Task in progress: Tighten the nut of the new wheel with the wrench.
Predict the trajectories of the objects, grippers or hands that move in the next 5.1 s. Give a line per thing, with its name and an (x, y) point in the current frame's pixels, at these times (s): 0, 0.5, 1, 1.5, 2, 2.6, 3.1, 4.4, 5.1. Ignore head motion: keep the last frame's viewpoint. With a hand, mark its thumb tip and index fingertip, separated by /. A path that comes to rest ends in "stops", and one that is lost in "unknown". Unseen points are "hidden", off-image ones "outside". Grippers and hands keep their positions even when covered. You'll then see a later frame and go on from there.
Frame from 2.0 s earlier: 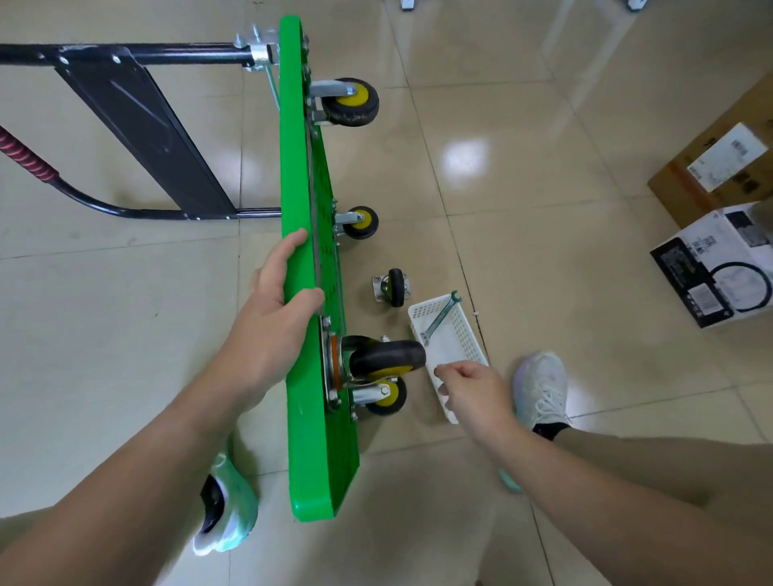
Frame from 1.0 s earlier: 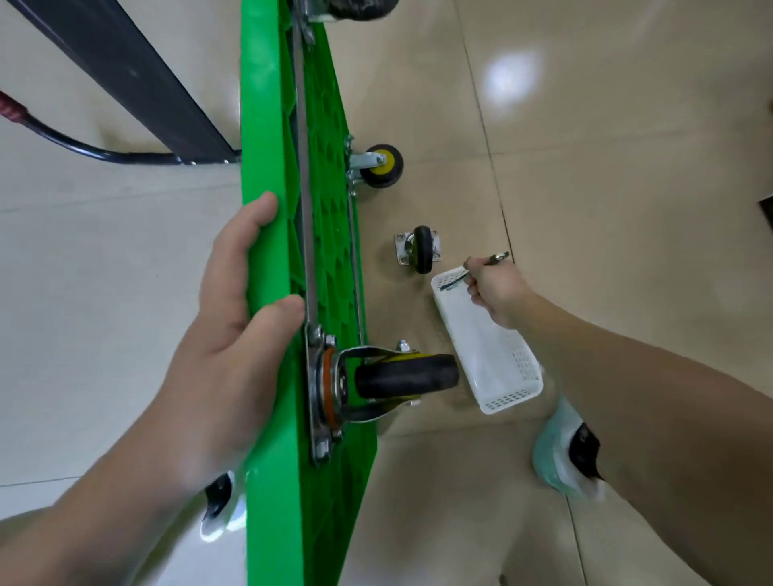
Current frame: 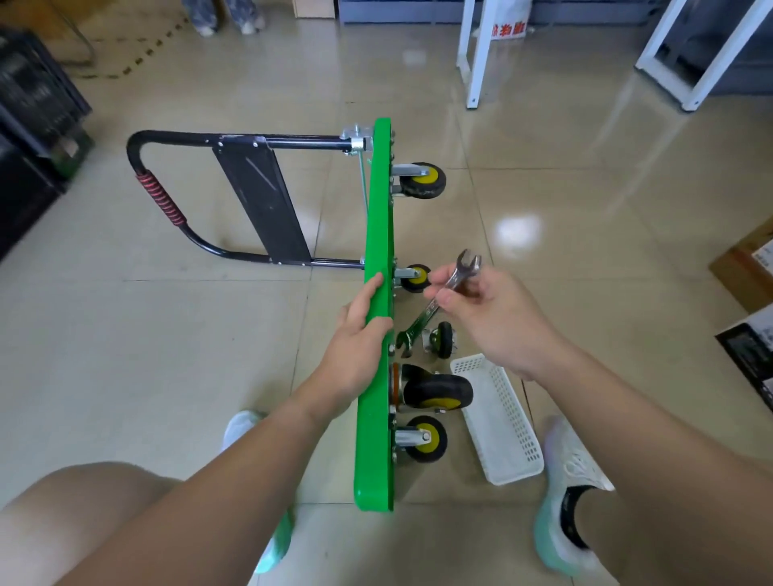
silver open-end wrench: (436, 304) (411, 318) (402, 335) (428, 308) (427, 316) (410, 318) (401, 298) (410, 331) (394, 372)
right hand: (433, 290)/(429, 280) (406, 325)/(397, 308) (395, 345)/(382, 326) (422, 288)/(425, 283) (424, 292)/(416, 294) (388, 317)/(390, 313) (389, 278)/(383, 268) (397, 339)/(399, 315) (396, 363)/(380, 358)

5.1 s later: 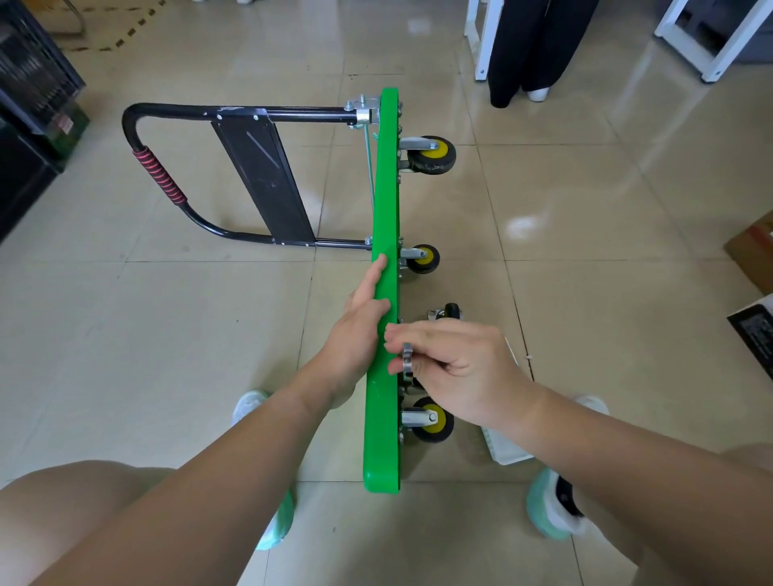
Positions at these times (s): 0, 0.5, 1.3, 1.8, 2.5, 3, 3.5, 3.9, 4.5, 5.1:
silver open-end wrench: (406, 353) (417, 277) (429, 289) (412, 352) (415, 304) (423, 279) (434, 283) (413, 356) (406, 379) (406, 287)
right hand: (409, 344)/(391, 338) (410, 264)/(410, 245) (419, 294)/(420, 273) (412, 341)/(393, 333) (398, 315)/(396, 297) (422, 253)/(421, 255) (425, 287)/(427, 267) (412, 347)/(396, 340) (405, 363)/(396, 361) (388, 297)/(391, 276)

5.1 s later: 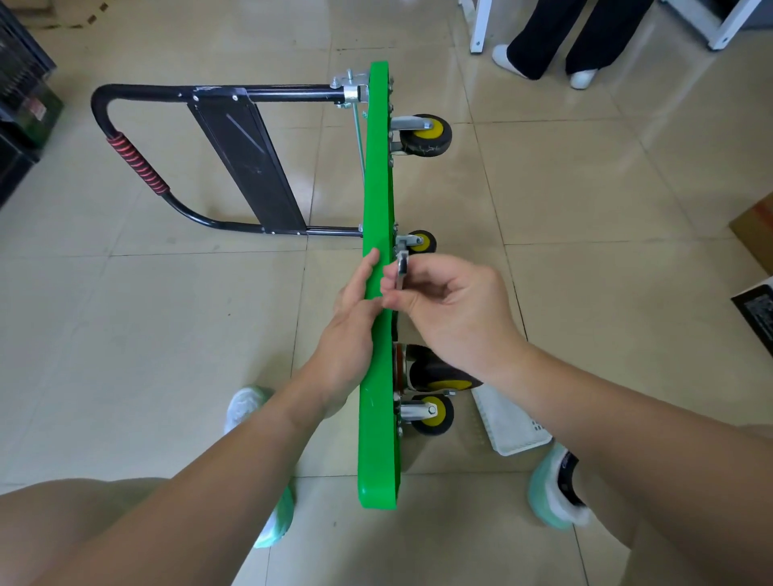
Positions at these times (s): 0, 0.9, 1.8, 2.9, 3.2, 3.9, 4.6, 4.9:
silver open-end wrench: (400, 286) (429, 271) (402, 285) (437, 298) (420, 332) (398, 386) (411, 310) (404, 268)
right hand: (380, 297)/(382, 276) (418, 275)/(420, 256) (385, 297)/(388, 266) (426, 310)/(434, 284) (415, 331)/(415, 312) (402, 370)/(394, 360) (393, 315)/(397, 289) (386, 280)/(397, 260)

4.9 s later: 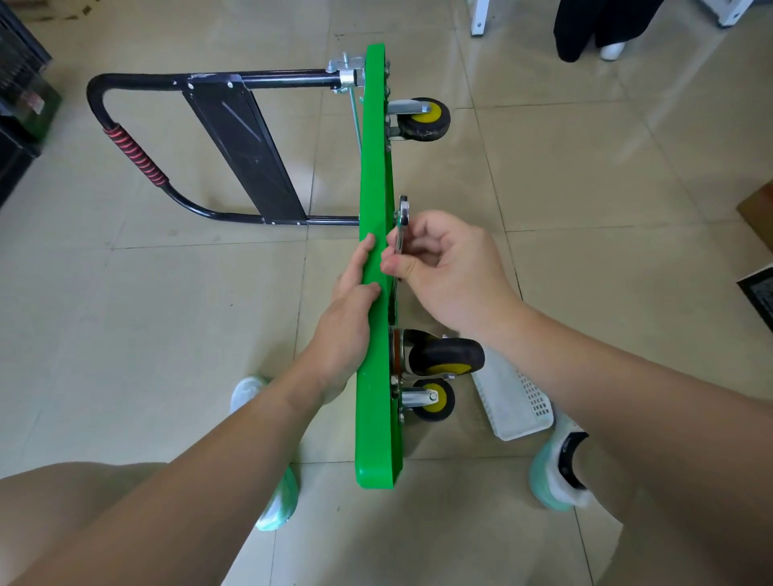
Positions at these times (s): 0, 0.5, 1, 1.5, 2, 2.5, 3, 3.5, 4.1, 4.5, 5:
silver open-end wrench: (400, 251) (402, 242) (425, 290) (416, 313) (396, 305) (398, 247) (395, 248) (401, 242) (427, 264) (412, 272) (413, 276)
right hand: (382, 265)/(392, 243) (388, 224)/(394, 213) (411, 304)/(419, 283) (399, 323)/(398, 303) (378, 307)/(375, 287) (378, 239)/(385, 237) (382, 236)/(386, 220) (387, 221)/(392, 217) (414, 260)/(420, 248) (399, 271)/(407, 259) (399, 282)/(406, 267)

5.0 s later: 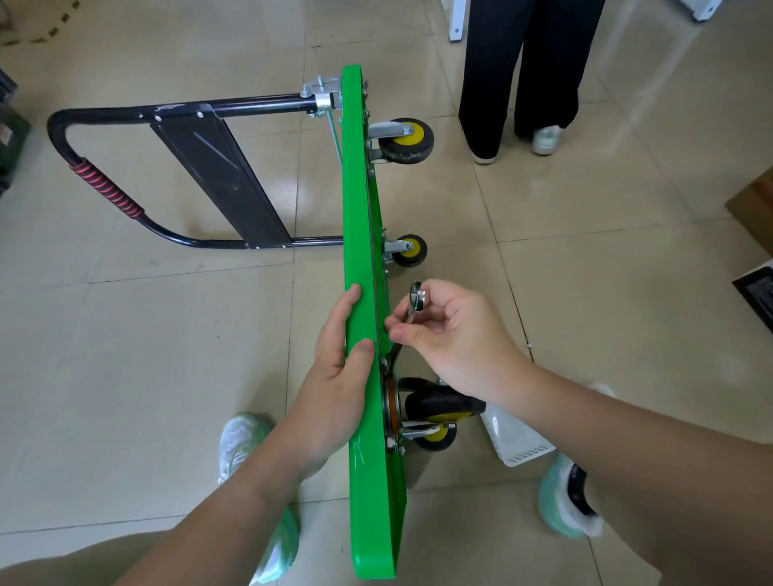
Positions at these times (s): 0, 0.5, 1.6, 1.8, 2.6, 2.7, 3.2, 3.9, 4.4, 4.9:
silver open-end wrench: (405, 326) (394, 316) (405, 316) (406, 288) (392, 313) (391, 313) (390, 319) (399, 290) (392, 313) (389, 317)
right hand: (390, 333)/(396, 319) (382, 305)/(388, 293) (399, 297)/(399, 301) (400, 265)/(398, 259) (383, 315)/(382, 296) (384, 310)/(380, 294) (380, 300)/(379, 301) (393, 271)/(390, 262) (388, 309)/(384, 291) (382, 299)/(374, 295)

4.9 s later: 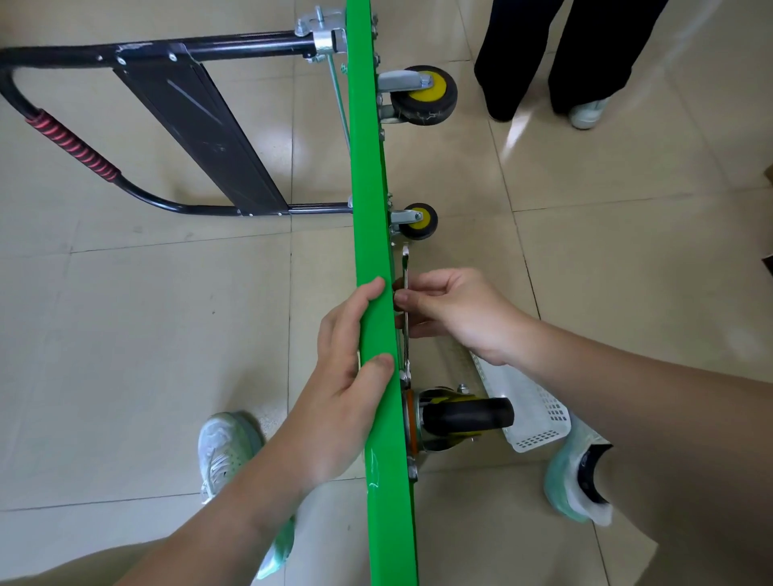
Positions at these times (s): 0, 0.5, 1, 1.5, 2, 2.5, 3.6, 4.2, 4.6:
silver open-end wrench: (406, 314) (423, 310) (418, 304) (405, 310) (406, 323) (422, 297) (417, 333) (411, 321) (420, 293)
right hand: (398, 294)/(388, 289) (414, 293)/(411, 286) (411, 297)/(408, 277) (396, 301)/(391, 290) (399, 303)/(396, 304) (419, 272)/(417, 275) (408, 352)/(409, 323) (403, 303)/(400, 306) (415, 275)/(413, 272)

